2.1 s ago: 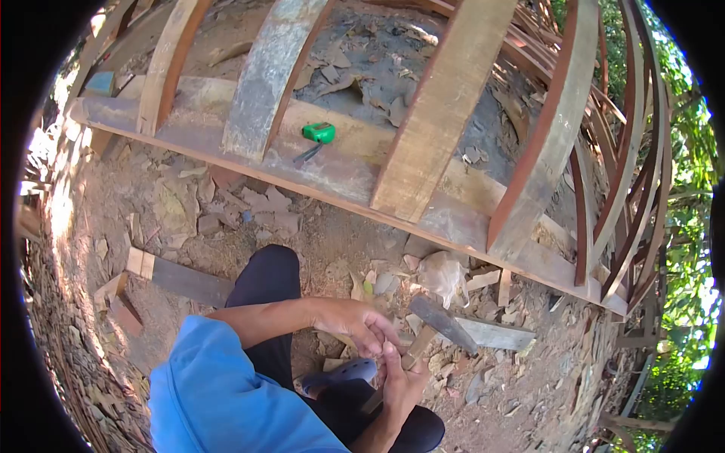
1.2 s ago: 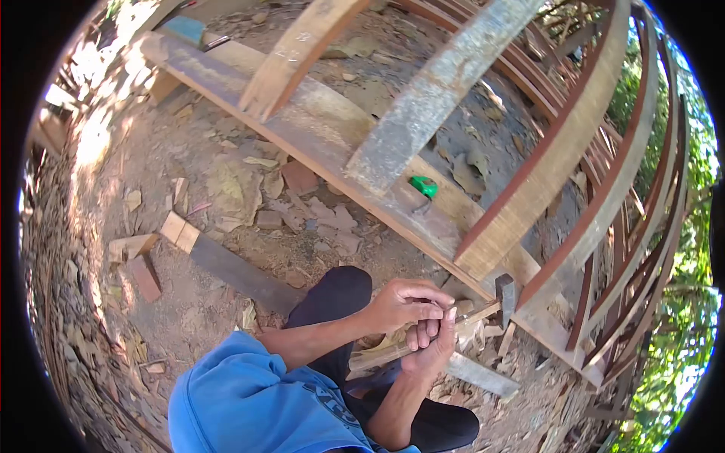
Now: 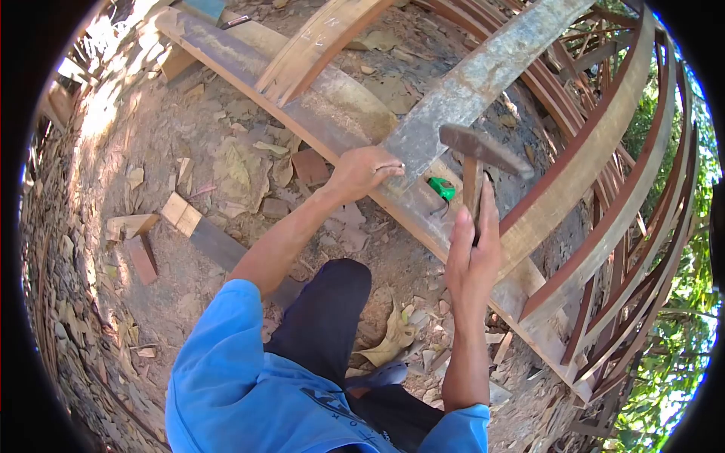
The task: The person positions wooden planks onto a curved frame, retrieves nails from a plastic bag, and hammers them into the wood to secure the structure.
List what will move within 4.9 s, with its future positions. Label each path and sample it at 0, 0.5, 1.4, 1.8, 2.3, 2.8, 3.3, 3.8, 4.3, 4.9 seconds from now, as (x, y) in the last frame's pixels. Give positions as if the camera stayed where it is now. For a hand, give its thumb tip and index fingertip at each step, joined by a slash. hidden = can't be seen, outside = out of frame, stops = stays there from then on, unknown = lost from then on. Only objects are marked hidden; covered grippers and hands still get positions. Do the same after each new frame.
hammer with wooden handle: (471, 187) (488, 190) (424, 205) (424, 205) (424, 205) (424, 205) (424, 205) (424, 205) (443, 225) (391, 186)
weathered grey curved plank: (487, 74) (487, 74) (476, 57) (466, 64) (469, 60) (468, 65) (466, 72) (469, 69) (463, 75) (454, 80)
left hand: (398, 172)/(396, 166) (398, 172)/(396, 167) (408, 141)/(383, 140) (405, 140)/(382, 139) (402, 142)/(376, 141) (402, 143)/(374, 142) (401, 142)/(376, 142) (421, 126)/(402, 121) stops
right hand: (458, 214)/(479, 181) (453, 204)/(472, 179) (460, 167)/(466, 165) (437, 134)/(423, 142) (433, 136)/(422, 147) (431, 137)/(423, 147) (430, 137)/(421, 148) (427, 138)/(424, 148) (447, 255)/(461, 261) (409, 225)/(402, 231)

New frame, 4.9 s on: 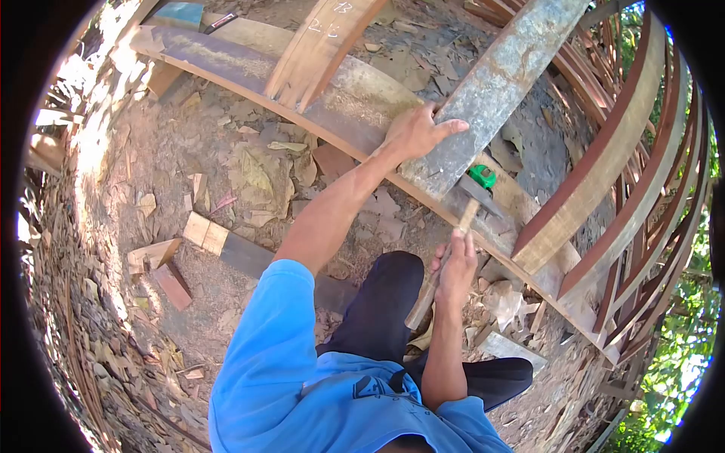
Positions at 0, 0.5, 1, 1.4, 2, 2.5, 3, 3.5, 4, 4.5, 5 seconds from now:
hammer with wooden handle: (466, 221) (466, 220) (476, 221) (483, 212) (618, 236) (637, 269) (554, 240) (609, 343) (586, 357) (587, 325) (597, 331)
left hand: (464, 128)/(434, 112) (465, 128)/(432, 110) (464, 127)/(433, 113) (465, 129)/(436, 114) (466, 129)/(437, 116) (463, 127)/(434, 115) (466, 130)/(437, 118) (465, 121)/(437, 108) (509, 234)/(502, 227) (538, 258)/(531, 244) (529, 233)/(522, 234)
right hand: (462, 231)/(455, 236) (459, 228)/(453, 232) (467, 230)/(462, 223) (479, 242)/(493, 210) (570, 234)/(561, 220) (572, 256)/(584, 240) (520, 240)/(526, 224) (575, 341)/(595, 320) (553, 349)/(559, 336) (548, 311)/(548, 299) (551, 310)/(555, 293)

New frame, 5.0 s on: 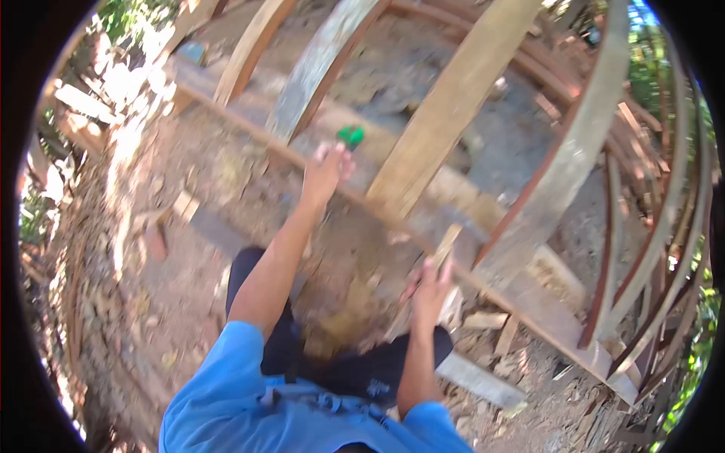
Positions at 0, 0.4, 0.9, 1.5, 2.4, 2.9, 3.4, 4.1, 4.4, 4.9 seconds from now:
hammer with wooden handle: (445, 246) (439, 247) (424, 233) (415, 235) (409, 236) (413, 238) (406, 235) (407, 264) (404, 248) (378, 207)
left hand: (344, 145)/(347, 153) (400, 128)/(399, 125) (405, 131)/(405, 133) (394, 128)/(397, 138) (389, 128)/(394, 137) (389, 125)/(392, 133) (386, 124)/(388, 130) (377, 186)/(380, 182) stops
right hand: (429, 261)/(448, 247) (421, 261)/(451, 250) (410, 249)/(438, 238) (402, 248)/(429, 239) (401, 252)/(427, 241) (396, 249)/(423, 239) (392, 248)/(420, 237) (388, 280)/(422, 265) (384, 271)/(418, 249) (377, 241)/(390, 204)

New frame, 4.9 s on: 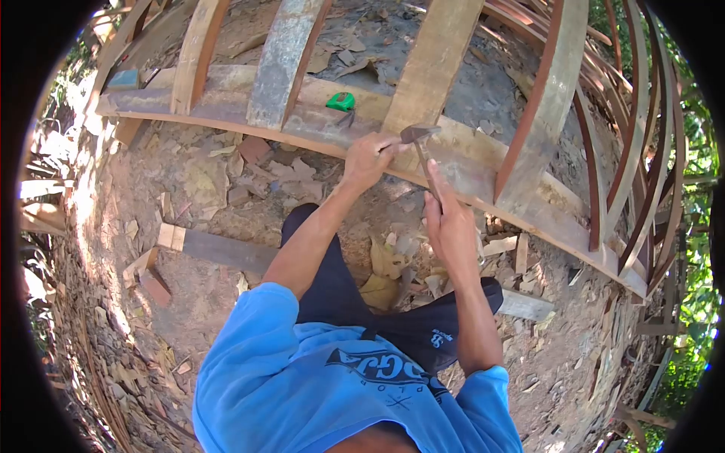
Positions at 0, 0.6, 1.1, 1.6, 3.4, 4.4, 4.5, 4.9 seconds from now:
hammer with wooden handle: (426, 168) (446, 197) (416, 184) (440, 167) (421, 173) (588, 344) (572, 364) (552, 342)
left hand: (401, 148)/(399, 142) (404, 96)/(386, 85) (416, 96)/(399, 91) (416, 96)/(399, 92) (414, 99)/(401, 95) (413, 97)/(394, 91) (409, 92)/(389, 78) (481, 242)/(477, 237)
right hand: (434, 200)/(438, 162) (437, 221)/(451, 194) (428, 209)/(430, 185) (441, 196)/(453, 163) (427, 196)/(431, 170) (573, 335)/(579, 330) (569, 349)/(571, 346) (546, 339)/(546, 341)

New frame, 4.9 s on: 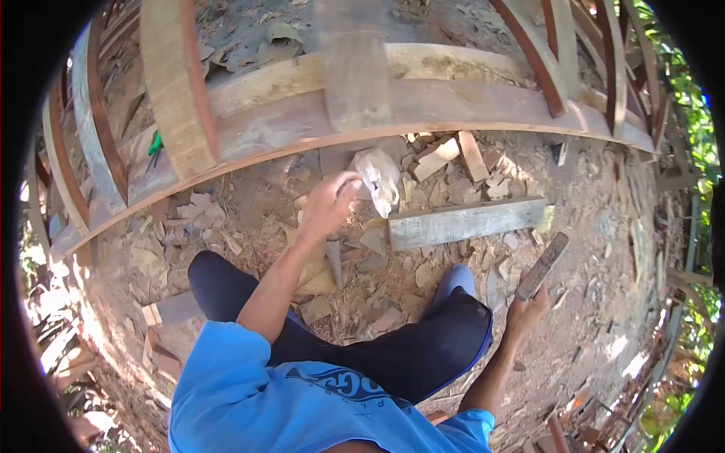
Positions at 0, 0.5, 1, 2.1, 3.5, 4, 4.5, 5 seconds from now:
hammer with wooden handle: (537, 275) (514, 195) (502, 189) hidden (481, 232) (479, 232) (476, 232) (470, 235)
left hand: (356, 185)/(357, 178) (372, 192)/(368, 192) (360, 193)/(356, 192) unknown
right hand: (525, 275)/(529, 275) (510, 198)/(511, 201) (498, 193)/(498, 191) unknown

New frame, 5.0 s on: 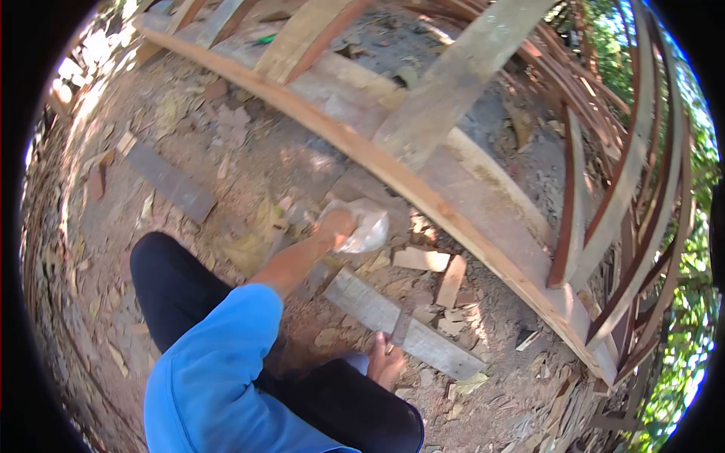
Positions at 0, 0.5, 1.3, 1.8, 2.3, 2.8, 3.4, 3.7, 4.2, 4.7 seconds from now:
hammer with wooden handle: (398, 332) (396, 319) (399, 314) (467, 233) (461, 234) (458, 214) (452, 145) (456, 138) (479, 128) (460, 137)
thin metal nail: hidden hidden hidden (402, 112) (395, 124) (398, 129) (401, 127) stops
left hand: (353, 226)/(345, 227) (357, 225)/(348, 224) (333, 198)/(339, 199) (410, 116)/(412, 116) (404, 126)/(406, 121) (403, 132)/(408, 126) (407, 134)/(409, 127) stops
right hand: (378, 334)/(380, 342) (381, 326)/(382, 335) (383, 315)/(382, 326) (440, 239)/(440, 239) (443, 242)/(448, 243) (437, 228)/(442, 224) (449, 174)/(467, 148) (451, 167)/(470, 140) (467, 153)/(484, 131) (463, 166)/(477, 142)

